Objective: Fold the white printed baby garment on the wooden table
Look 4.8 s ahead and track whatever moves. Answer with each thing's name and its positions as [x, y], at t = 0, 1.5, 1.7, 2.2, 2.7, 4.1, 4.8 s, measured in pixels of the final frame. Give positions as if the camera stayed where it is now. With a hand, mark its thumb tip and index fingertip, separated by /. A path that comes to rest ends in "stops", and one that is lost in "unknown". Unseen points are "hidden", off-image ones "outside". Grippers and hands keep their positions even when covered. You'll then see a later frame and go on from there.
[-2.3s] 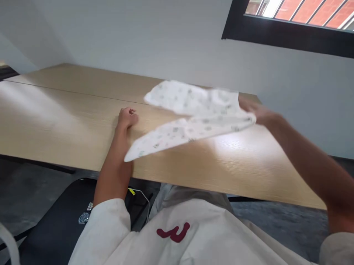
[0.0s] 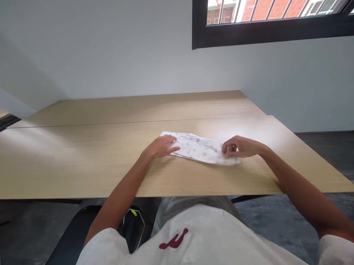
white printed baby pants: [200, 149] [199, 157] [198, 158] [199, 154] [197, 156] [172, 102] [192, 147]
left hand: [180, 148]/[178, 144] [195, 161]/[196, 148] [194, 156]/[193, 155] [186, 145]/[187, 143] [192, 154]/[195, 150] [138, 133]/[138, 131] [180, 148]/[180, 132]
right hand: [227, 158]/[223, 157] [205, 161]/[199, 148] [204, 159]/[202, 156] [211, 135]/[211, 137] [204, 155]/[198, 153] [214, 98]/[204, 62] [209, 161]/[205, 135]

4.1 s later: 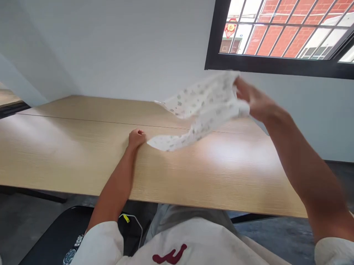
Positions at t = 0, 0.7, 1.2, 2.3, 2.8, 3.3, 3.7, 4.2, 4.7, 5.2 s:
white printed baby pants: [206, 112] [200, 154] [207, 154] [211, 158] [210, 150] [210, 150] [210, 150] [210, 150] [206, 149] [206, 143]
left hand: [145, 135]/[145, 133] [185, 155]/[186, 139] [187, 152]/[191, 138] [185, 150]/[180, 151] [182, 145]/[184, 141] [196, 156]/[195, 144] [181, 145]/[178, 136] [172, 142]/[174, 139] [173, 145]/[173, 142] [175, 148]/[175, 142]
right hand: [229, 113]/[222, 82] [213, 172]/[210, 145] [222, 162]/[216, 147] [233, 155]/[236, 152] [231, 143]/[232, 142] [203, 154]/[202, 142] [208, 148]/[208, 138] [210, 147]/[211, 139] [224, 147]/[226, 148] [233, 146]/[231, 144]

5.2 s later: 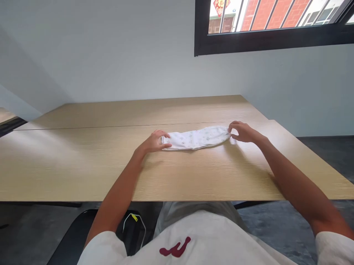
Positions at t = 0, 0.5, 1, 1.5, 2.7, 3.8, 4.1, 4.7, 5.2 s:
left hand: [171, 146]/[170, 140] [164, 149]/[167, 148] [167, 143]/[166, 147] [190, 150]/[190, 141] [196, 151]/[195, 142] [192, 146]/[188, 136] [192, 146]/[189, 136] [188, 148]/[191, 147] [194, 155]/[195, 156]
right hand: [231, 136]/[229, 134] [221, 134]/[221, 136] [219, 132]/[222, 136] [202, 153]/[198, 140] [204, 143]/[204, 135] [207, 149]/[207, 151] [211, 151]/[208, 151] stops

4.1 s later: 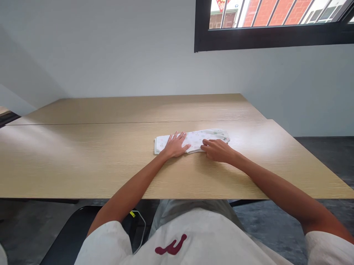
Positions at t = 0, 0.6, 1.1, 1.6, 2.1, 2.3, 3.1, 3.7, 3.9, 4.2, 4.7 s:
white printed baby pants: [192, 141] [193, 142] [193, 141] [193, 140] [192, 140] [193, 140] [195, 143] [197, 145] stops
left hand: [190, 145]/[187, 134] [186, 146]/[189, 146] [192, 153]/[193, 155] [191, 152]/[199, 153] [193, 152]/[198, 153] [193, 151]/[198, 154] [196, 153]/[195, 156] [194, 154]/[194, 140] [198, 156]/[197, 141] [197, 154]/[194, 139] [195, 154]/[191, 135]
right hand: [209, 150]/[205, 150] [208, 150]/[204, 150] [210, 150]/[206, 152] [209, 150]/[202, 151] [208, 153]/[202, 151] [211, 151]/[205, 152] [214, 158]/[212, 156] [202, 147]/[202, 149] [197, 151]/[191, 141] [197, 154]/[194, 139] [202, 153]/[198, 136]

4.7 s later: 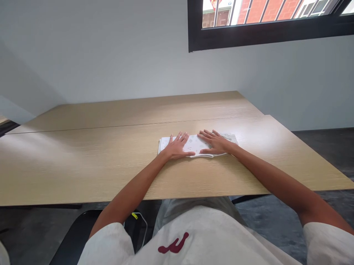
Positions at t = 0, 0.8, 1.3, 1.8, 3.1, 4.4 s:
white printed baby pants: [197, 145] [197, 145] [197, 145] [196, 144] [182, 153] [182, 147]
left hand: [194, 153]/[189, 134] [187, 146]/[181, 131] [184, 143]/[180, 131] [168, 133]/[165, 124] [183, 140]/[184, 136] [191, 155]/[194, 141]
right hand: [201, 152]/[197, 135] [203, 144]/[201, 131] [205, 142]/[202, 132] [222, 140]/[226, 136] [195, 184]/[192, 177] [201, 166]/[192, 171]

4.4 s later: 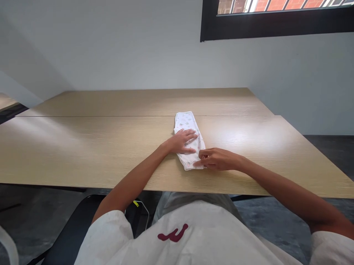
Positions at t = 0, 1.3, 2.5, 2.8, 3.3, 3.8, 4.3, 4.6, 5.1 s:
white printed baby pants: [189, 141] [201, 158] [200, 145] [200, 145] [201, 141] [205, 136] [203, 134] stops
right hand: [204, 163]/[195, 166] [208, 150]/[205, 149] [199, 130]/[198, 127] [198, 130]/[195, 128] [201, 128]/[199, 125] [208, 123]/[207, 121] [208, 159]/[200, 142] [211, 150]/[201, 141] [212, 136]/[210, 139]

